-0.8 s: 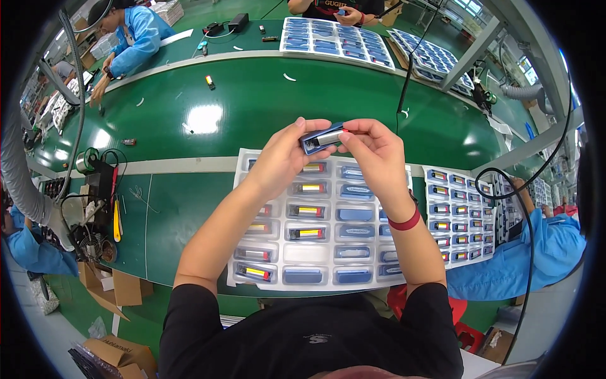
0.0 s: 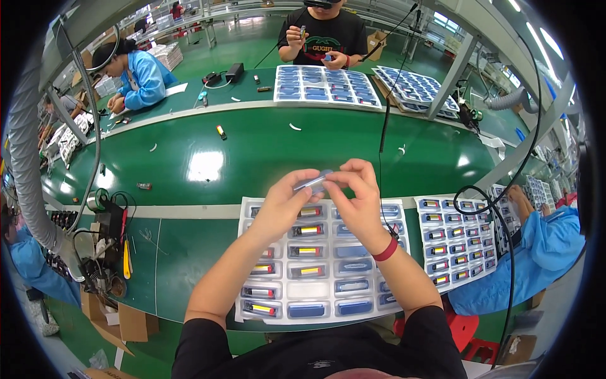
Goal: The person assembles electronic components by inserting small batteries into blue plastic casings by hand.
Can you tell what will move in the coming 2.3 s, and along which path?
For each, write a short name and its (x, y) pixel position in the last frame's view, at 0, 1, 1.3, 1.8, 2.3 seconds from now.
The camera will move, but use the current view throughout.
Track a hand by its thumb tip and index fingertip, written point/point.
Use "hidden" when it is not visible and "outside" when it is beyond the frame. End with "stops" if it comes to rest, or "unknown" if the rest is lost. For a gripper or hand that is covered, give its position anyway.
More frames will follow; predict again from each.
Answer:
blue plastic casing: (313, 183) (319, 183) (335, 207) (345, 229) (344, 214)
left hand: (311, 189)/(316, 174) (308, 188)/(313, 170) (317, 212)/(332, 195) (328, 229)/(325, 225) (322, 218)/(329, 192)
right hand: (331, 183)/(333, 170) (332, 193)/(332, 174) (347, 213)/(351, 196) (355, 231)/(365, 222) (363, 222)/(372, 208)

